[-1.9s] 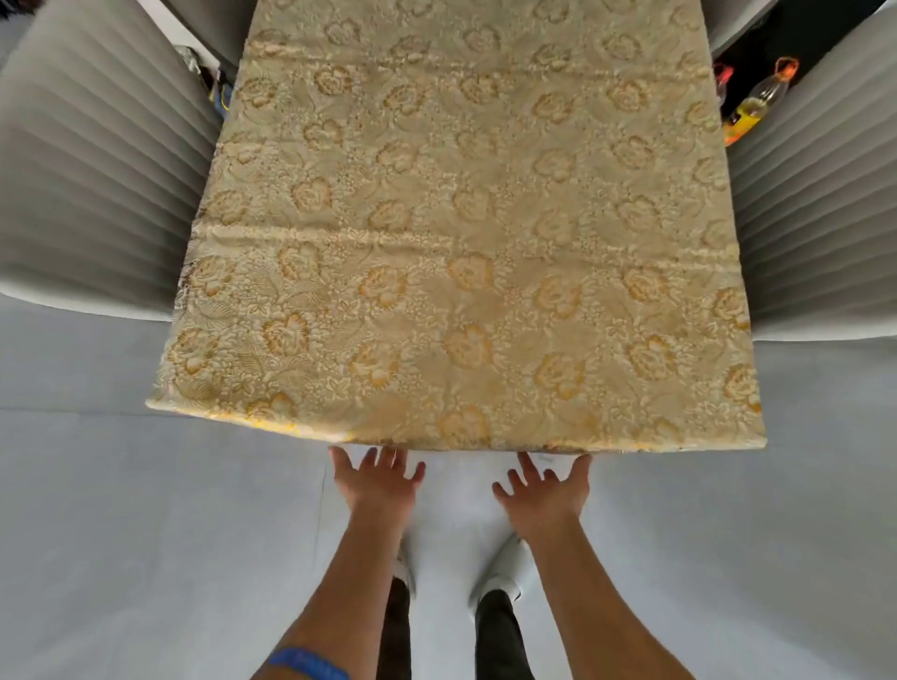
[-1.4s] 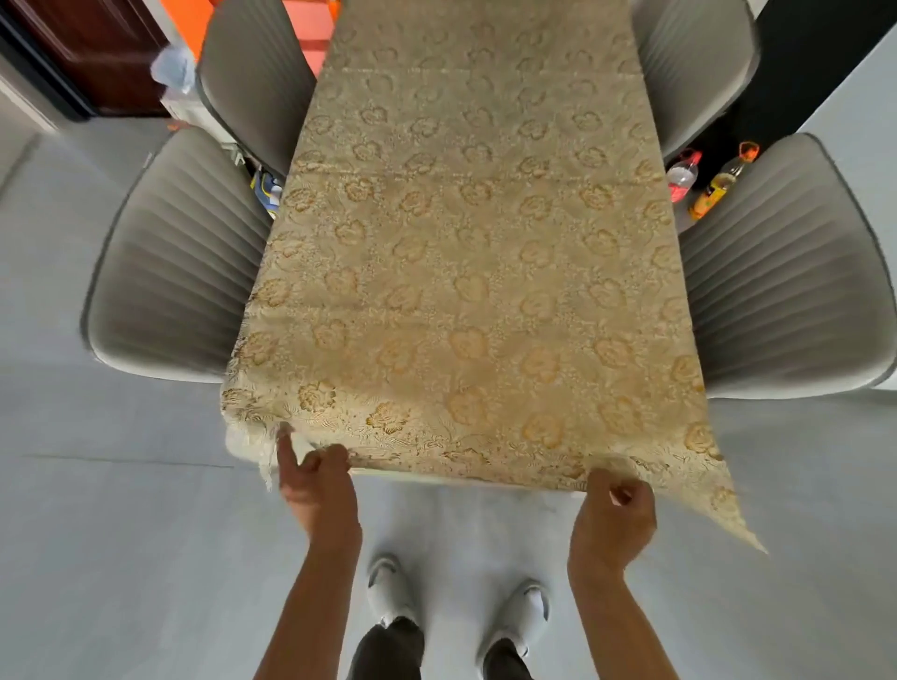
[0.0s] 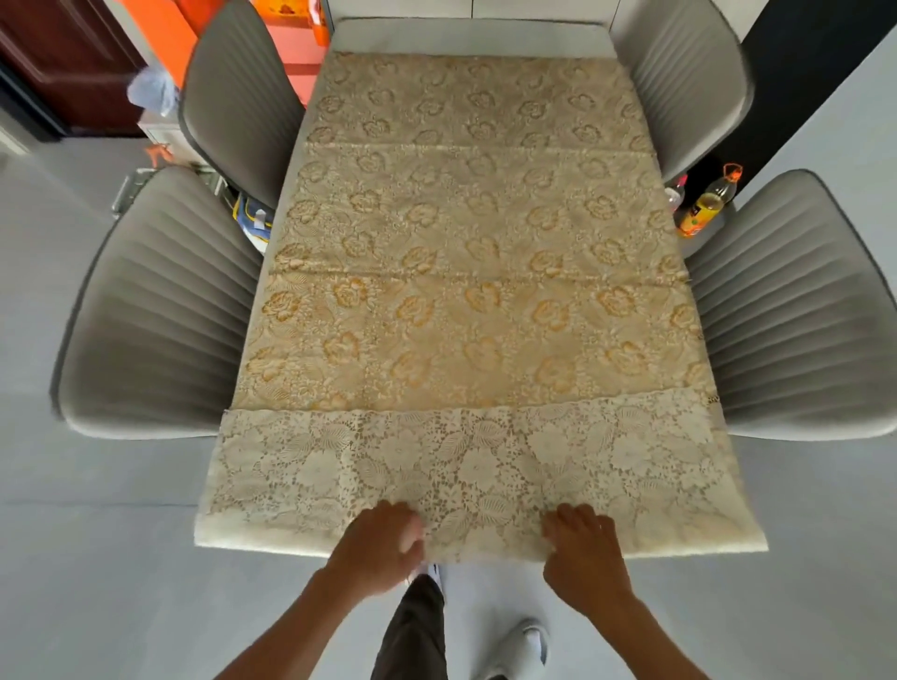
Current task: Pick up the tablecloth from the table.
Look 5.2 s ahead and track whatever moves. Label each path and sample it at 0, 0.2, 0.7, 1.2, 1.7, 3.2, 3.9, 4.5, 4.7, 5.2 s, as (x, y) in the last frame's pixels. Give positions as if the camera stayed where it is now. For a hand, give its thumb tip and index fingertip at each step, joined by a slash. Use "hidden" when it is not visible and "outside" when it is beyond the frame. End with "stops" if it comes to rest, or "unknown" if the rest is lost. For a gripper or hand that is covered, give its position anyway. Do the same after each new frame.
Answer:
gold and cream lace tablecloth: (479, 301) (477, 295) (471, 270) (476, 234) (472, 223) (483, 398) (510, 381) outside outside outside
left hand: (421, 534)/(417, 529) (386, 457)/(395, 414) (396, 444)/(402, 424) (390, 229)/(399, 219) (399, 412)/(421, 368) (476, 428)/(475, 426) (604, 488)/(619, 431) outside outside outside
right hand: (572, 583)/(557, 554) (566, 465)/(546, 418) (528, 466)/(523, 420) (547, 309)/(548, 297) (554, 378)/(544, 370) (593, 492)/(597, 475) (662, 553)/(675, 559) outside outside outside

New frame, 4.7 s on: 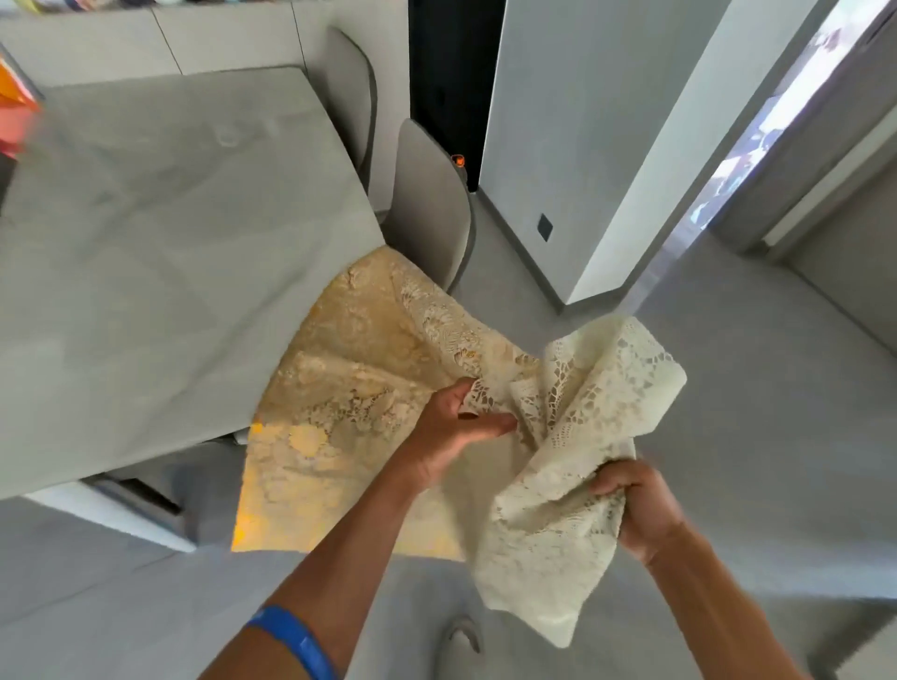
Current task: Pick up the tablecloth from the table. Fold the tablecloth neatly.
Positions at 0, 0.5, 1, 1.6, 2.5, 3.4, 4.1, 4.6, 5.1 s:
gold and cream lace tablecloth: (469, 435) (540, 599) outside outside outside outside (643, 653) outside outside
left hand: (510, 433)/(499, 394) (318, 638)/(319, 565) outside/(476, 564) outside outside outside/(439, 629) (467, 609)/(464, 639) outside outside
right hand: (593, 494)/(558, 462) (670, 640)/(633, 577) outside outside/(680, 653) outside (576, 661)/(553, 587) (865, 545)/(813, 493) (552, 668)/(559, 652) (624, 642)/(632, 654)

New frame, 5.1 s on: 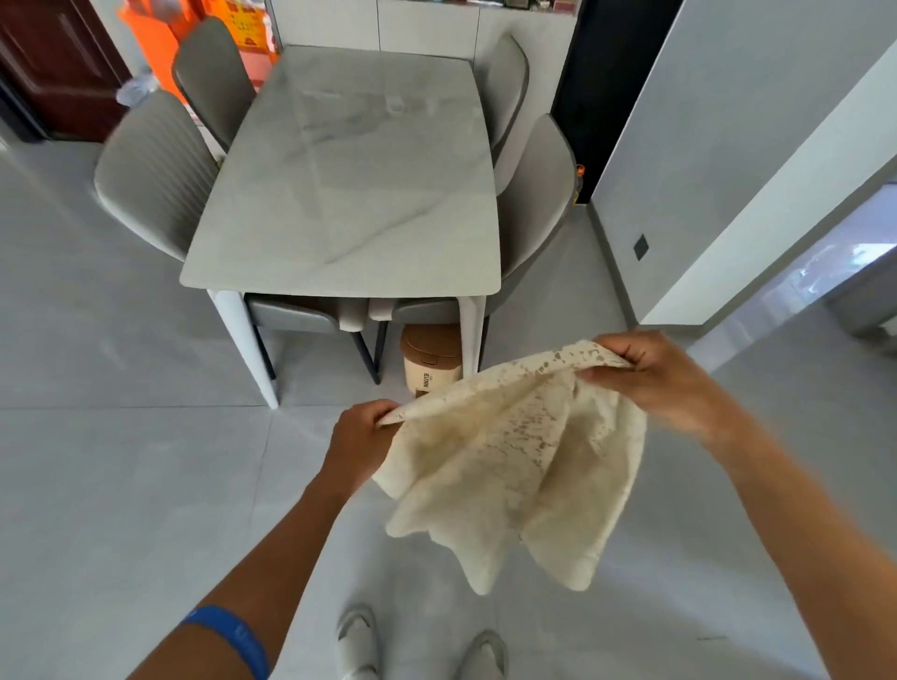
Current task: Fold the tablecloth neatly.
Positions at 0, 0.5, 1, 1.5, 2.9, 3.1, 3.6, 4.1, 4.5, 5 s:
gold and cream lace tablecloth: (512, 456) (432, 457) (410, 438) (433, 432) (456, 588) (485, 565) (487, 547) (507, 544) (532, 536) (478, 532)
left hand: (404, 416)/(413, 419) (480, 384)/(472, 367) (445, 359)/(449, 347) (392, 387)/(394, 386) (455, 554)/(462, 531) (461, 543)/(471, 533) (461, 556)/(472, 534) (486, 553)/(490, 522) (487, 521)/(488, 521) (485, 506)/(491, 499)
right hand: (579, 373)/(581, 378) (484, 385)/(482, 377) (459, 387)/(453, 357) (496, 392)/(482, 362) (507, 563)/(522, 562) (527, 553)/(537, 552) (537, 563)/(545, 565) (598, 537)/(589, 538) (624, 515)/(610, 505) (501, 511)/(490, 488)

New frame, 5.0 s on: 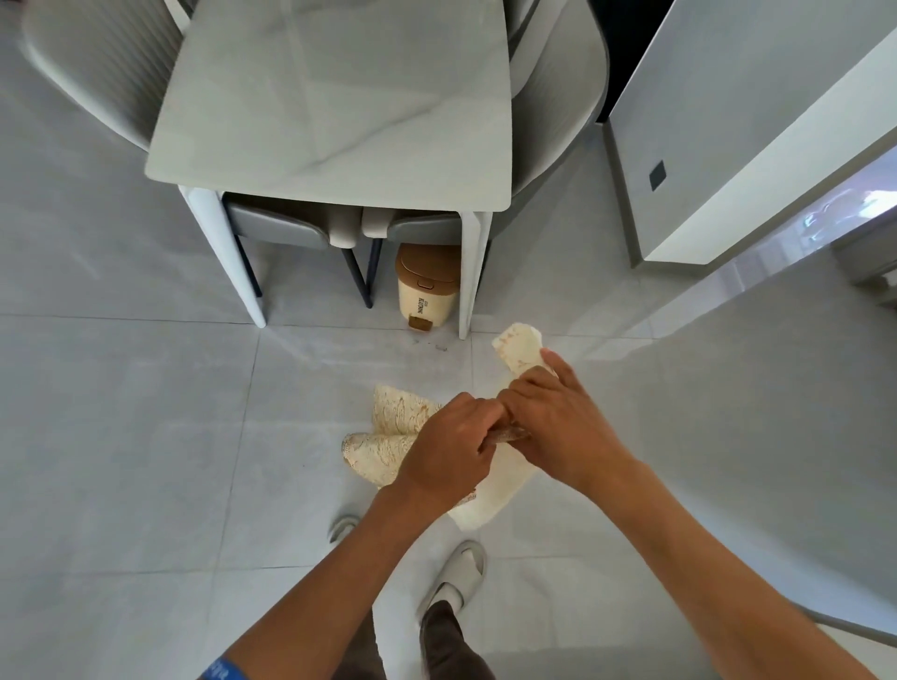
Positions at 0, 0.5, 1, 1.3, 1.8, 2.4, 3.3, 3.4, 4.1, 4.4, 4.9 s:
gold and cream lace tablecloth: (484, 456) (475, 440) (509, 451) (536, 459) (519, 442) (500, 449) (458, 445) (466, 438) (421, 445) (411, 435) (428, 401)
left hand: (492, 430)/(500, 423) (416, 450)/(440, 428) (464, 474)/(475, 446) (485, 496)/(491, 450) (444, 411)/(447, 407) (506, 427)/(500, 401) (453, 392)/(450, 389) (443, 389)/(441, 384) (332, 411)/(305, 407) (335, 372)/(317, 356) (421, 321)/(438, 320)
right hand: (508, 436)/(498, 413) (543, 421)/(541, 426) (591, 433)/(583, 428) (617, 450)/(608, 437) (618, 447)/(627, 433) (492, 432)/(505, 429) (452, 401)/(453, 395) (456, 380)/(451, 383) (435, 368)/(432, 392) (460, 351)/(441, 332) (423, 360)/(404, 348)

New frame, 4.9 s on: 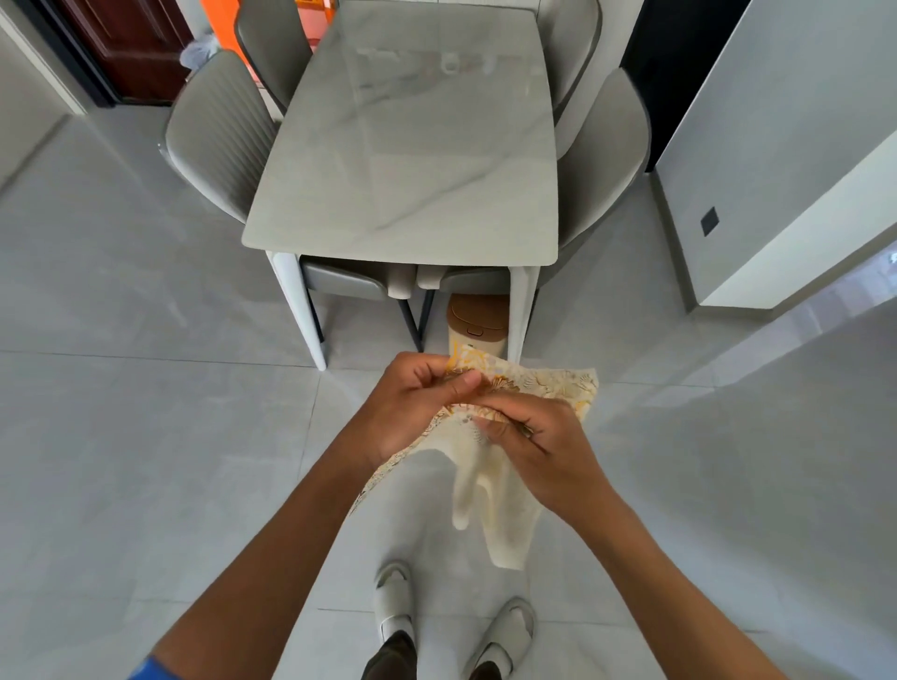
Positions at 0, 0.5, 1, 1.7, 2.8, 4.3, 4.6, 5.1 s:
gold and cream lace tablecloth: (484, 449) (450, 477) (464, 471) (453, 456) (475, 434) (354, 390) (336, 399) (418, 413)
left hand: (477, 376)/(492, 375) (466, 380)/(486, 398) (456, 383)/(476, 391) (451, 360)/(448, 381) (410, 370)/(395, 383) (187, 254)/(203, 255) (201, 250)/(226, 245) (223, 367)/(189, 380)
right hand: (479, 411)/(462, 400) (472, 384)/(468, 397) (479, 391)/(495, 372) (469, 418)/(477, 404) (492, 403)/(496, 387) (515, 401)/(516, 387) (497, 455)/(487, 453) (561, 347)/(532, 348)

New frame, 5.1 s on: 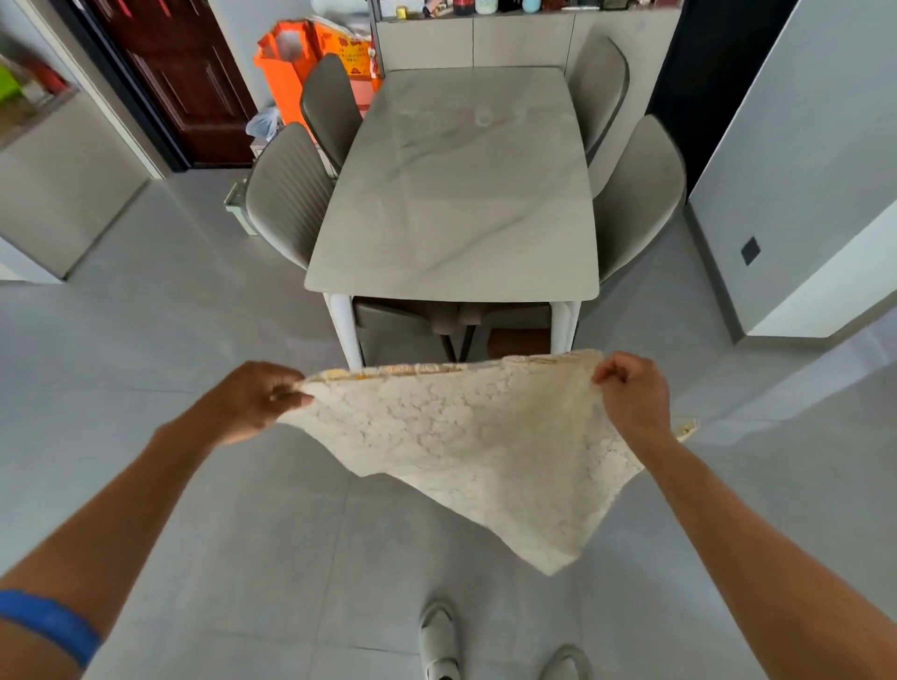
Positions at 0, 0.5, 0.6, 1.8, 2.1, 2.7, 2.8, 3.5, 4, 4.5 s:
gold and cream lace tablecloth: (484, 442) (509, 435) (502, 432) (518, 412) (534, 429) (472, 427) (463, 423) (441, 421) (437, 423) (453, 419)
left hand: (310, 399)/(283, 410) (349, 446)/(357, 439) (344, 437)/(349, 432) (586, 438)/(546, 435) (487, 410)/(491, 358) (445, 376)/(442, 377) (437, 373)/(433, 375) (404, 371)/(402, 379) (401, 370)/(404, 369) (219, 399)/(234, 392)
right hand: (617, 379)/(590, 380) (640, 357)/(606, 367) (640, 355)/(608, 367) (562, 355)/(544, 330) (536, 372)/(523, 340) (543, 414)/(561, 396) (538, 412)/(556, 401) (502, 404)/(520, 383) (493, 428)/(498, 431) (654, 288)/(672, 304)

